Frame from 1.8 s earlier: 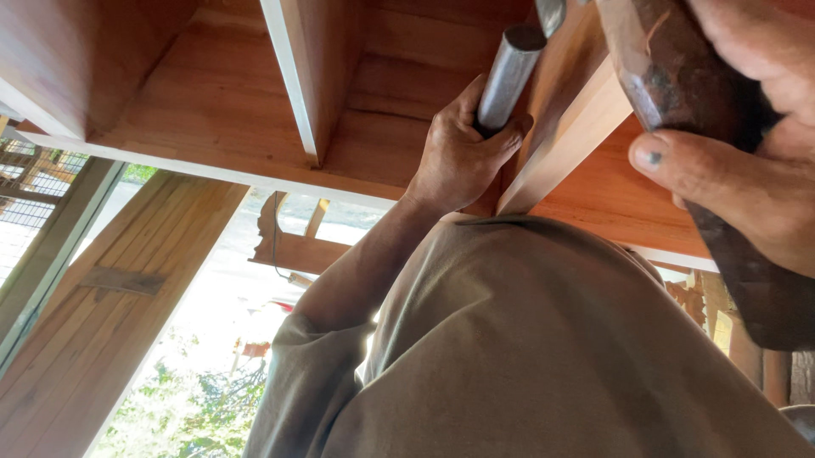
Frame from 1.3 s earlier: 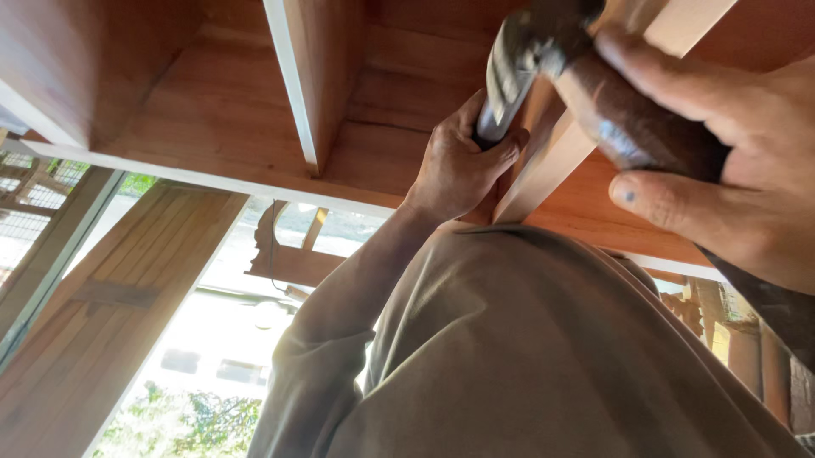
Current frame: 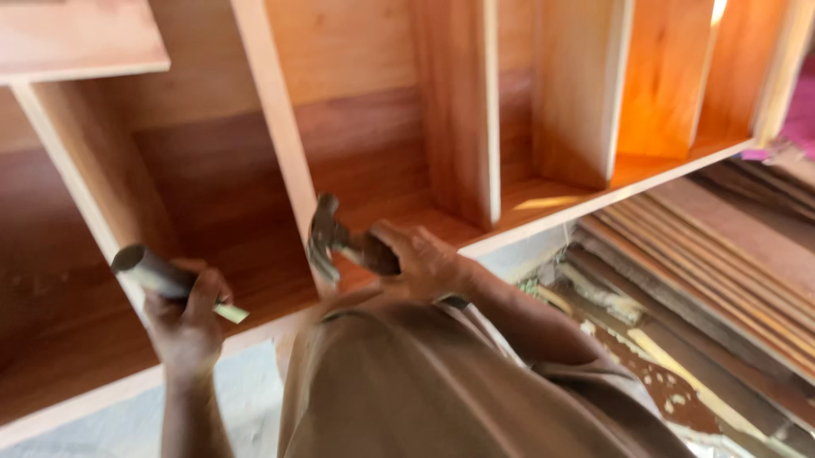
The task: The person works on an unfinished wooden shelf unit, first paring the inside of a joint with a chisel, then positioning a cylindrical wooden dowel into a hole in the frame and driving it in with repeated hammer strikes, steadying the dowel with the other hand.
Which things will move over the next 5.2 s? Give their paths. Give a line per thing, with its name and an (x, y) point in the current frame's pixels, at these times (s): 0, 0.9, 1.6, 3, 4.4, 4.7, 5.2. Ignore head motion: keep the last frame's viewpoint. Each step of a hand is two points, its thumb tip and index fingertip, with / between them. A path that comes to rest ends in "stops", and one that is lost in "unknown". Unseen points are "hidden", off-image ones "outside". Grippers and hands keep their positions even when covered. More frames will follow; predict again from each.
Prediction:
claw hammer with wooden handle: (369, 252) (409, 219) (342, 214) (289, 256) (287, 294) (288, 253) (295, 236)
chisel with dark cylindrical handle: (176, 284) (192, 403) (233, 338) (242, 377) hidden hidden hidden
left hand: (213, 271)/(202, 273) (205, 363)/(195, 373) (260, 308)/(244, 307) (267, 324)/(253, 319) unknown
right hand: (384, 280)/(375, 237) (410, 241)/(414, 215) (352, 228)/(322, 204) (319, 259)/(259, 232) (305, 271)/(237, 298) (317, 248)/(258, 233) (312, 231)/(256, 220)

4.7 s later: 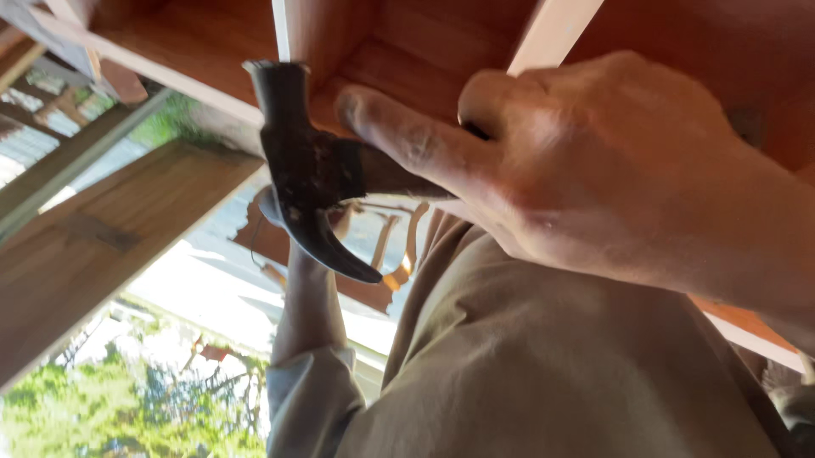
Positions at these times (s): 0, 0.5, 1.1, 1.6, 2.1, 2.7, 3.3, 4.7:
claw hammer with wooden handle: (395, 176) (422, 166) (391, 198) (389, 198) (421, 178) (420, 186) (426, 154) (507, 141)
right hand: (448, 193)/(372, 112) (465, 161)/(375, 93) (446, 169)/(324, 141) (455, 180)/(356, 161) (480, 183)/(408, 120) (464, 184)/(378, 127) (458, 169)/(348, 128) (557, 155)/(493, 85)

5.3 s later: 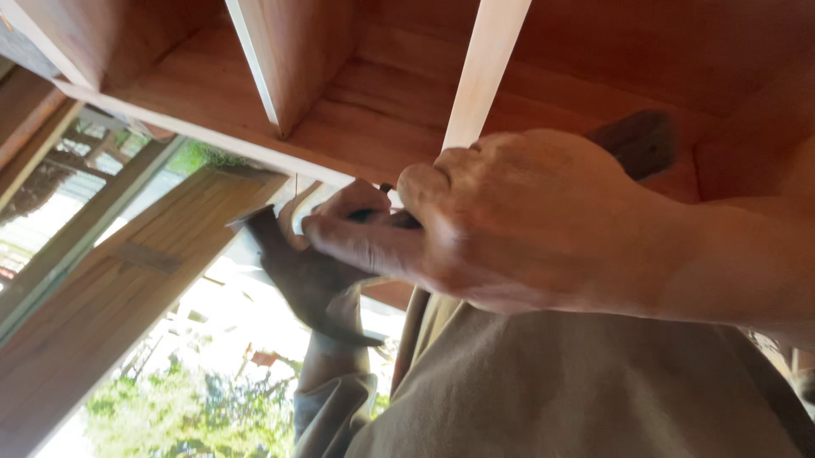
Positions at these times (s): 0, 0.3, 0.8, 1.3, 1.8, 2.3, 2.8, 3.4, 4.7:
claw hammer with wooden handle: (376, 235) (380, 255) (381, 296) (372, 259) (328, 277) (177, 448) hidden hidden hidden
right hand: (389, 265)/(294, 222) (419, 250)/(316, 227) (409, 263)/(296, 236) (440, 253)/(315, 199) (406, 275)/(238, 200) (313, 358)/outside unknown

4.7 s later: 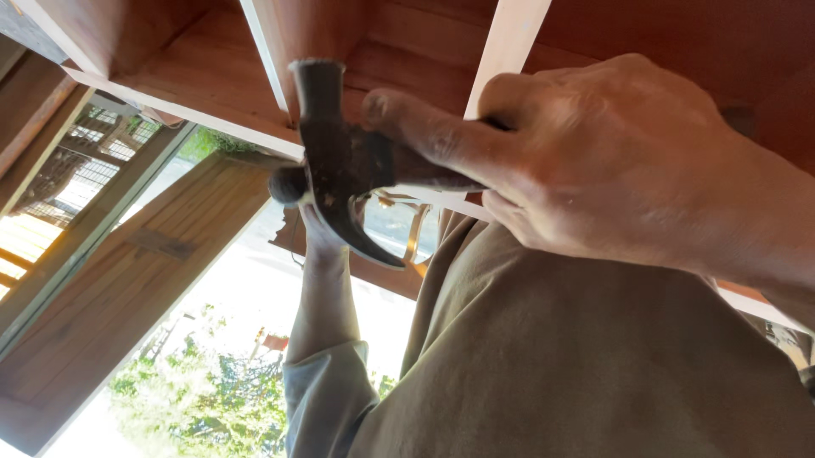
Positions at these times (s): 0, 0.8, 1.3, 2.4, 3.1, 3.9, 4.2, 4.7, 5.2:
claw hammer with wooden handle: (423, 168) (234, 192) hidden hidden hidden hidden hidden hidden hidden
right hand: (461, 214)/(384, 111) (318, 225)/outside unknown

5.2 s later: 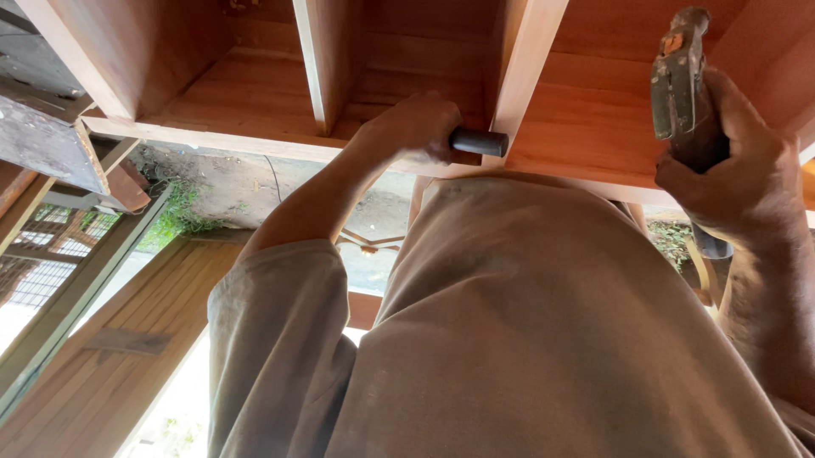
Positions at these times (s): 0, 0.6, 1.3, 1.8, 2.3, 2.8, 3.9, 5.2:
claw hammer with wooden handle: (700, 142) (698, 122) (704, 111) (693, 91) (689, 50) (660, 105) (455, 162) (666, 55)
chisel with dark cylindrical handle: (451, 137) (451, 146) (411, 123) (398, 132) (322, 123) (384, 222) (404, 185) (478, 190)
left hand: (445, 159)/(444, 146) (441, 164)/(442, 150) (409, 129)/(404, 125) (400, 142)/(414, 123) (385, 130)/(378, 117) (411, 217)/(413, 204) (430, 203)/(421, 186) (490, 201)/(478, 167)
right hand: (670, 153)/(693, 83) (666, 137)/(676, 57) (675, 124)/(678, 49) (663, 112)/(675, 40) (666, 67)/(673, 20) (618, 133)/(612, 70) (482, 175)/(396, 152) (641, 61)/(663, 34)

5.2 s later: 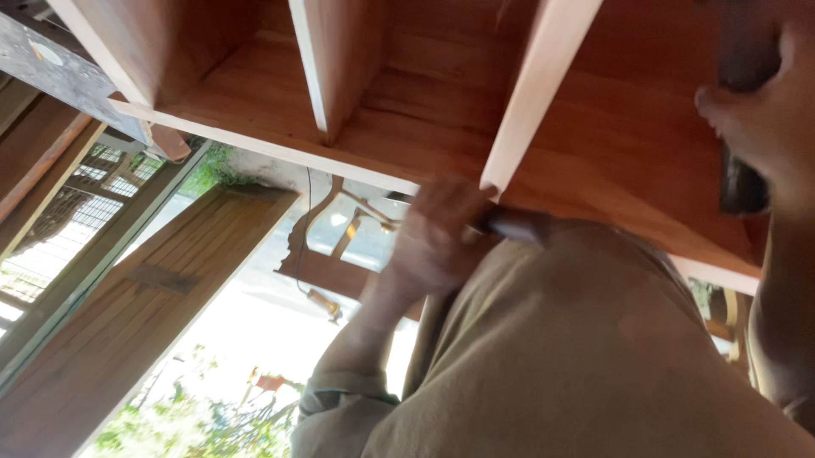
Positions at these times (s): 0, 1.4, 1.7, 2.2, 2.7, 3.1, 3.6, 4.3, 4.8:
claw hammer with wooden handle: (749, 76) (748, 211) (722, 233) (681, 238) (701, 235) (660, 242) (653, 248) (655, 243) (717, 243)
chisel with dark cylindrical handle: (484, 219) (556, 206) (563, 204) (562, 199) (561, 202) stops
left hand: (496, 231)/(487, 194) (553, 206)/(546, 193) (559, 202)/(546, 197) (554, 190)/(542, 195) (552, 194)/(541, 196) (555, 199)/(545, 193) (551, 200)/(541, 199) stops
right hand: (715, 80)/(750, 50) (698, 251)/(705, 256) (657, 264)/(663, 268) (647, 260)/(645, 264) (640, 254)/(644, 244) (642, 257)/(646, 225) (639, 258)/(656, 232) (650, 256)/(642, 257) (664, 266)/(668, 274)

